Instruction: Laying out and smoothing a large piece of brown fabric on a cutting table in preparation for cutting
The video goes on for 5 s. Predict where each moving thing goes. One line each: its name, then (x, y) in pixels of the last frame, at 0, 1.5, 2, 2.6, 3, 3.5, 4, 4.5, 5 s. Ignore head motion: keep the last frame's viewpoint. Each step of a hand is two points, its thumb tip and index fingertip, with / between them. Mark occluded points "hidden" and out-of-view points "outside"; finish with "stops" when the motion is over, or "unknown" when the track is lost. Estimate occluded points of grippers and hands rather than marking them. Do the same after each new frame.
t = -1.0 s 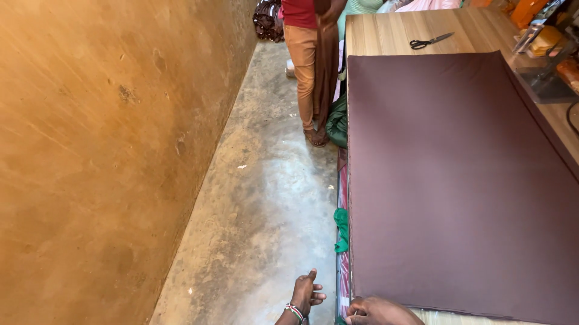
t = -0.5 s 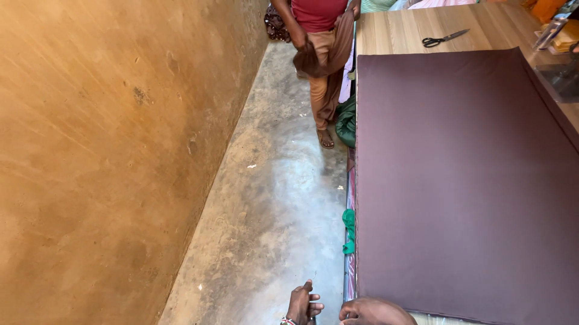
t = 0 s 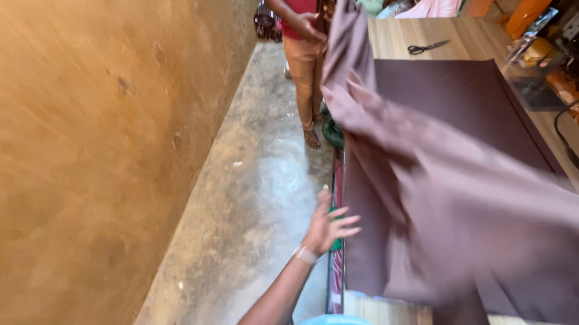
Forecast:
loose brown fabric piece: (425, 172) (301, 169) (289, 154) (286, 149) (255, 155) (289, 147) (321, 157) (296, 171) (305, 153)
left hand: (328, 198)/(338, 200) (217, 213)/(225, 209) (195, 193)/(197, 189) (171, 211)/(169, 211) (212, 192)/(211, 184) (323, 267)/(314, 233) (297, 225)/(297, 218) (254, 229)/(259, 235) (280, 211)/(281, 211)
right hand: (456, 186)/(463, 177) (374, 228)/(371, 226) (405, 213)/(402, 211) (425, 213)/(419, 211) (310, 263)/(311, 259) (322, 214)/(320, 202) (385, 198)/(373, 195) (352, 247)/(350, 250) (349, 226)/(346, 226)

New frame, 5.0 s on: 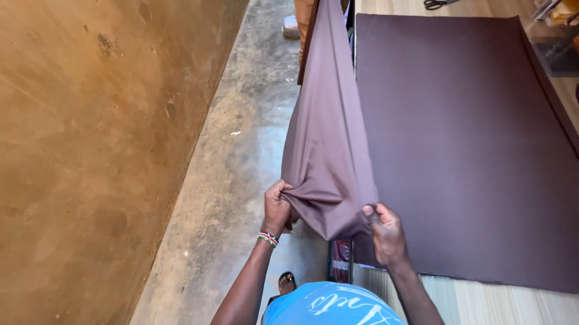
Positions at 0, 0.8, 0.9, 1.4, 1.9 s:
loose brown fabric piece: (327, 131) (350, 125) (342, 116) (334, 98) (183, 90)
left hand: (294, 191)/(295, 191) (324, 174)/(322, 170) (322, 171)/(321, 167) (286, 152)/(290, 157) unknown
right hand: (367, 208)/(364, 208) (324, 187)/(328, 194) (327, 184)/(328, 186) (292, 198)/(284, 199) (334, 138)/(329, 137)

